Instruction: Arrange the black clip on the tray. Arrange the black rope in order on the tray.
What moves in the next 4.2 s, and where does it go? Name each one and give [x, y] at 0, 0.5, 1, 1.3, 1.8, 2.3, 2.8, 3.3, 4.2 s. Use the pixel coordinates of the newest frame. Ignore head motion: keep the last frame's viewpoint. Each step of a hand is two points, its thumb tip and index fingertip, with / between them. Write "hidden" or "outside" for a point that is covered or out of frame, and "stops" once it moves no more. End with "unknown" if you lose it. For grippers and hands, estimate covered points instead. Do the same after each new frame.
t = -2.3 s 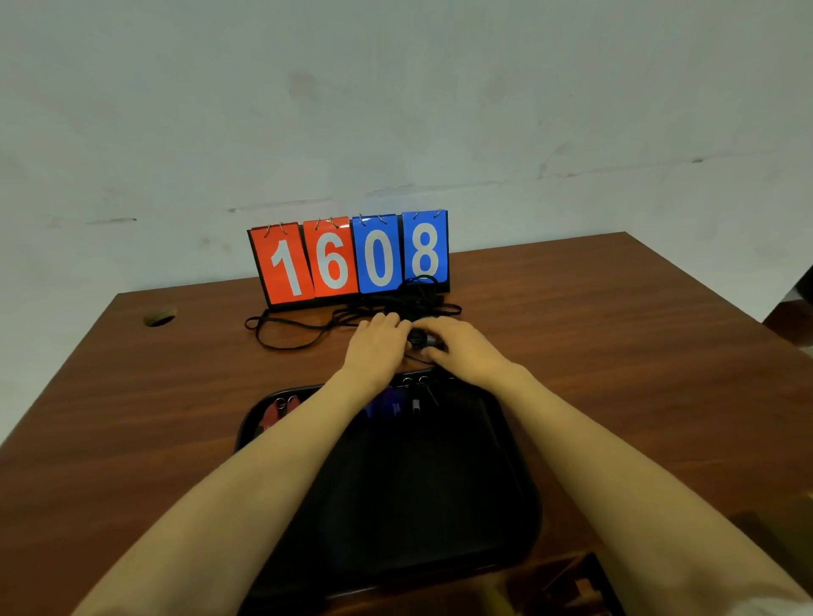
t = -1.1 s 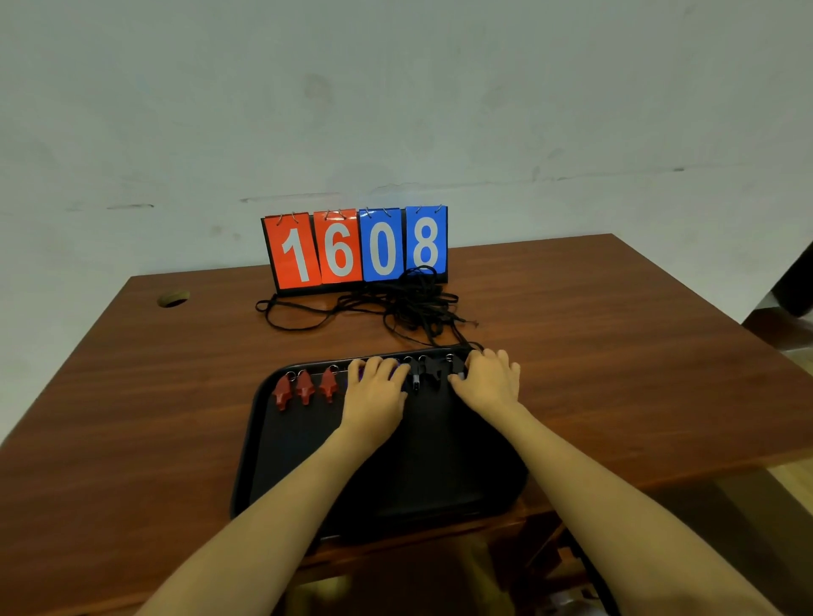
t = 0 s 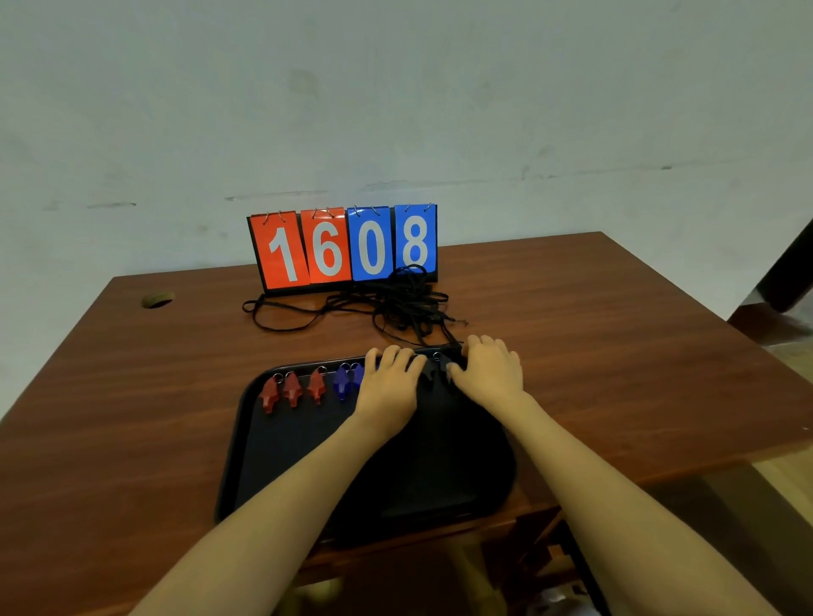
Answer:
black lanyard rope: hidden [428, 311] [424, 305] [408, 228] [400, 135] [355, 294] [365, 429] [374, 466] [365, 466]
left hand: [406, 381]/[414, 366] [403, 322]/[414, 303] [401, 313]/[398, 289] [417, 226]/[418, 240] [336, 179]/[343, 194] [248, 316]/[251, 320] [256, 445]/[261, 443] [260, 479]/[269, 479] [342, 480]/[346, 454]
right hand: [450, 356]/[467, 344] [447, 322]/[444, 308] [455, 285]/[454, 287] [426, 196]/[420, 203] [533, 39]/[521, 41] [496, 259]/[493, 275] [492, 415]/[509, 432] [510, 445]/[521, 455] [473, 453]/[464, 428]

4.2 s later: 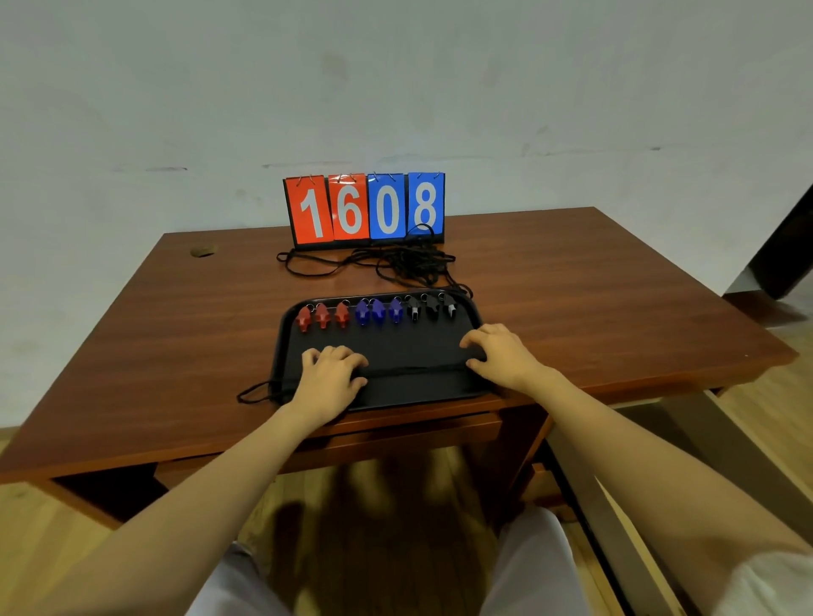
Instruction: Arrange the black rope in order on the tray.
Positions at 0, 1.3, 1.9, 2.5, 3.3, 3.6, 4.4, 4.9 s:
black lanyard rope: hidden [436, 296] [440, 177] [410, 78] [375, 281] [375, 332] [378, 369] [379, 369]
left hand: [365, 373]/[368, 357] [401, 276]/[406, 265] [447, 185]/[443, 195] [338, 103]/[339, 114] [279, 284]/[278, 292] [277, 333]/[278, 340] [279, 361]/[285, 365] [310, 374]/[307, 360]
right hand: [468, 359]/[462, 343] [464, 267]/[467, 267] [454, 154]/[447, 155] [528, 30]/[519, 23] [491, 268]/[485, 274] [496, 318]/[492, 330] [490, 345]/[488, 359] [474, 365]/[465, 353]

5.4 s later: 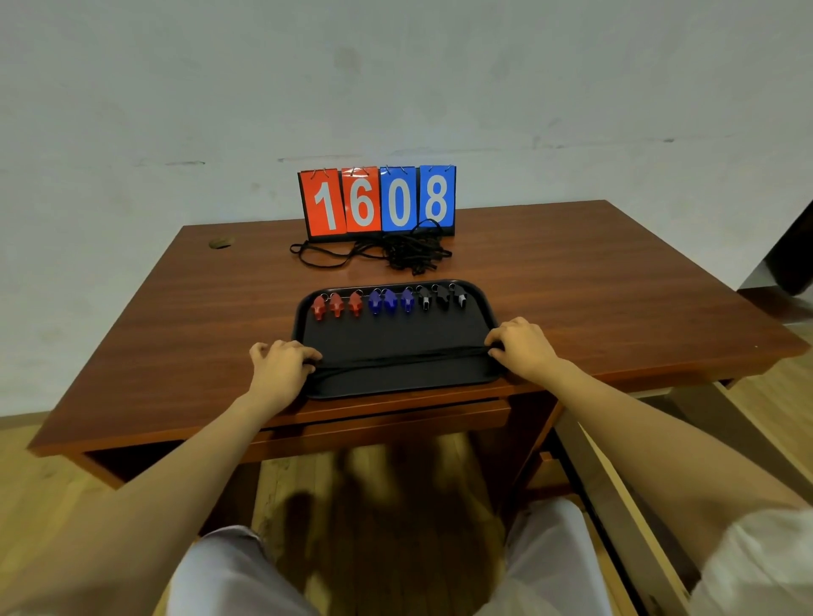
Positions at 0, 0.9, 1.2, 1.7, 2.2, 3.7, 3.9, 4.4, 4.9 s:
black lanyard rope: hidden hidden [405, 258] [404, 251] [399, 209] [404, 180] [392, 239] [392, 329] [395, 352]
left hand: [307, 359]/[320, 352] [380, 267]/[383, 264] [381, 251]/[377, 245] [386, 236]/[385, 241] [399, 200]/[397, 191] [329, 197]/[331, 197] [313, 246]/[317, 244] [305, 330]/[312, 334] [313, 348]/[315, 353]
right hand: [492, 345]/[486, 339] [426, 258]/[420, 254] [403, 243]/[396, 234] [409, 253]/[405, 248] [404, 188]/[400, 195] [503, 149]/[498, 157] [492, 221]/[493, 227] [495, 309]/[507, 322] [499, 332]/[510, 340]

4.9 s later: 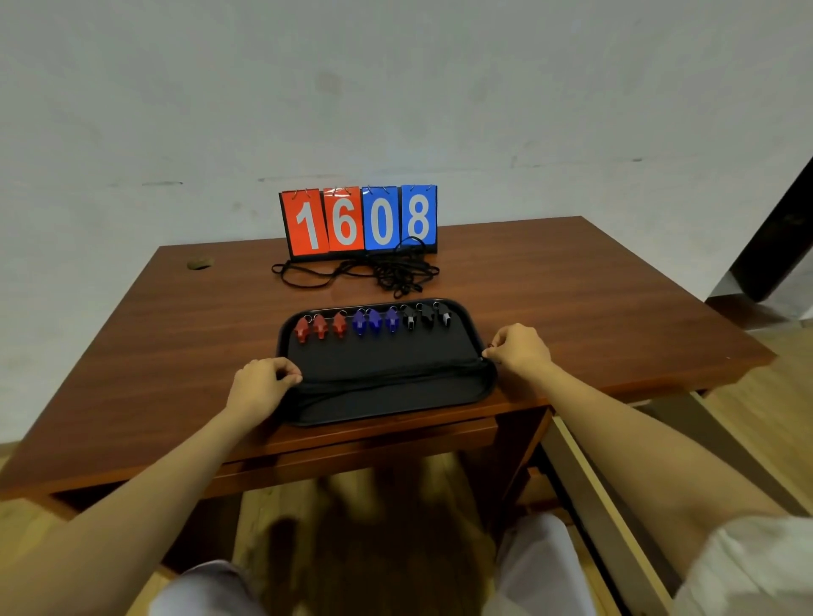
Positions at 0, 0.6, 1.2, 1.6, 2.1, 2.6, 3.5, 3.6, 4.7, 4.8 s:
black lanyard rope: hidden hidden hidden hidden [401, 278] [406, 265] [402, 271] [401, 260] [361, 130] [362, 153]
left hand: [297, 373]/[299, 378] [337, 390]/[330, 364] [374, 331]/[368, 316] [375, 283]/[372, 282] [382, 283]/[376, 282] [381, 263]/[383, 258] [394, 290]/[391, 280] [391, 279]/[388, 273] [305, 156]/[307, 167] [303, 159]/[306, 171]
right hand: [484, 350]/[495, 359] [469, 371]/[463, 353] [439, 314]/[433, 299] [411, 275]/[402, 268] [424, 274]/[423, 277] [419, 254]/[410, 260] [420, 257]/[422, 260] [427, 240]/[428, 243] [479, 82]/[478, 87] [473, 117]/[468, 118]

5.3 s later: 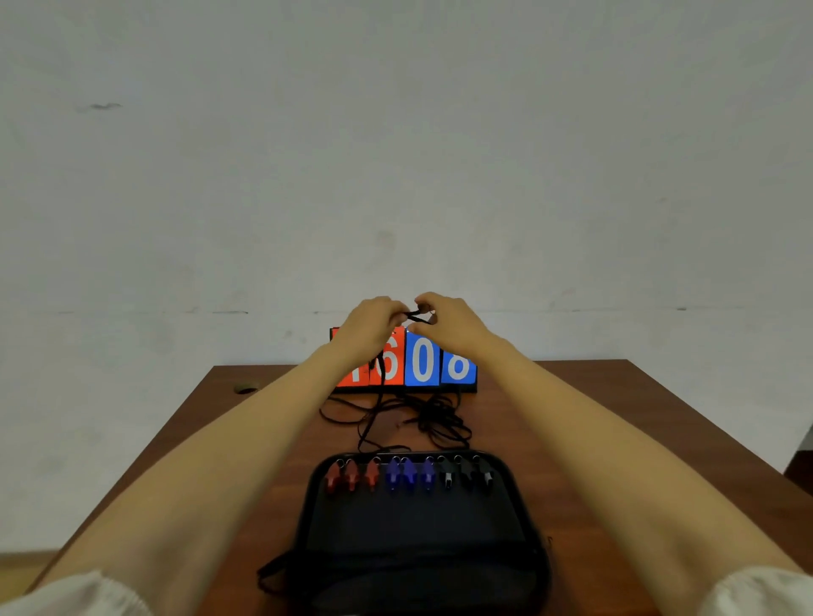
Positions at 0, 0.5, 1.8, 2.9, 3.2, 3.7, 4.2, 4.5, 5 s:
black lanyard rope: [394, 328] [405, 331] [439, 363] [410, 506] [415, 531] [415, 540] stops
left hand: [401, 309]/[405, 305] [388, 341]/[385, 346] [442, 361]/[433, 341] [319, 511]/[326, 497] [320, 521]/[328, 518] [322, 530]/[327, 522] [358, 569]/[352, 534] [364, 561]/[362, 522] [399, 445]/[394, 440]
right hand: [409, 322]/[416, 300] [455, 302]/[452, 318] [446, 349]/[451, 357] [530, 491]/[538, 506] [545, 519]/[549, 534] [537, 527]/[543, 536] [519, 553]/[502, 532] [501, 546]/[487, 518] [448, 431]/[438, 424]

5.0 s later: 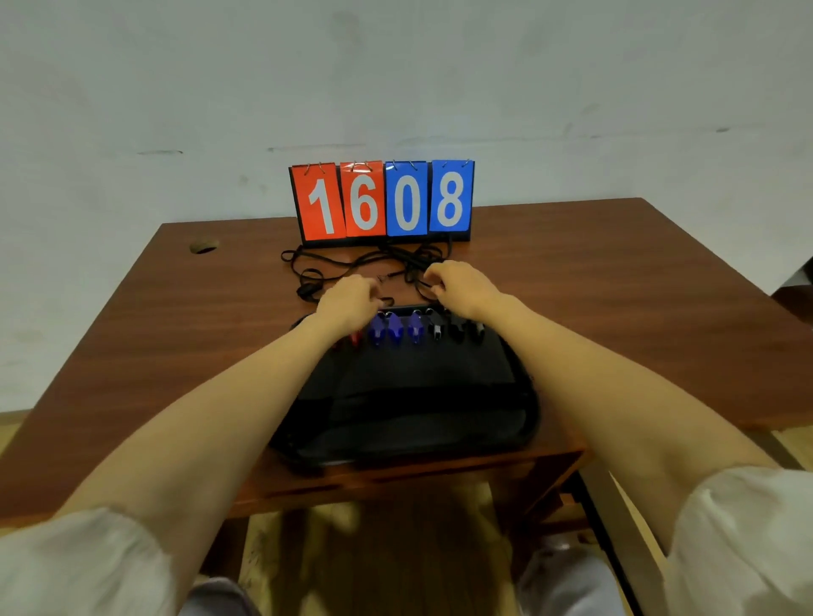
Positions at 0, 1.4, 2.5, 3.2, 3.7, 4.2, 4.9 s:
black lanyard rope: [426, 268] [402, 195] [378, 263] [397, 377] [398, 387] stops
left hand: [381, 300]/[376, 295] [411, 185]/[414, 194] [282, 272]/[278, 275] [273, 375]/[268, 375] [286, 390]/[285, 384] [355, 423]/[348, 383] [368, 298]/[365, 290]
right hand: [436, 282]/[425, 276] [440, 125]/[426, 126] [505, 247]/[503, 260] [535, 361]/[530, 375] [526, 385]/[529, 386] [505, 403]/[496, 374] [410, 286]/[405, 275]

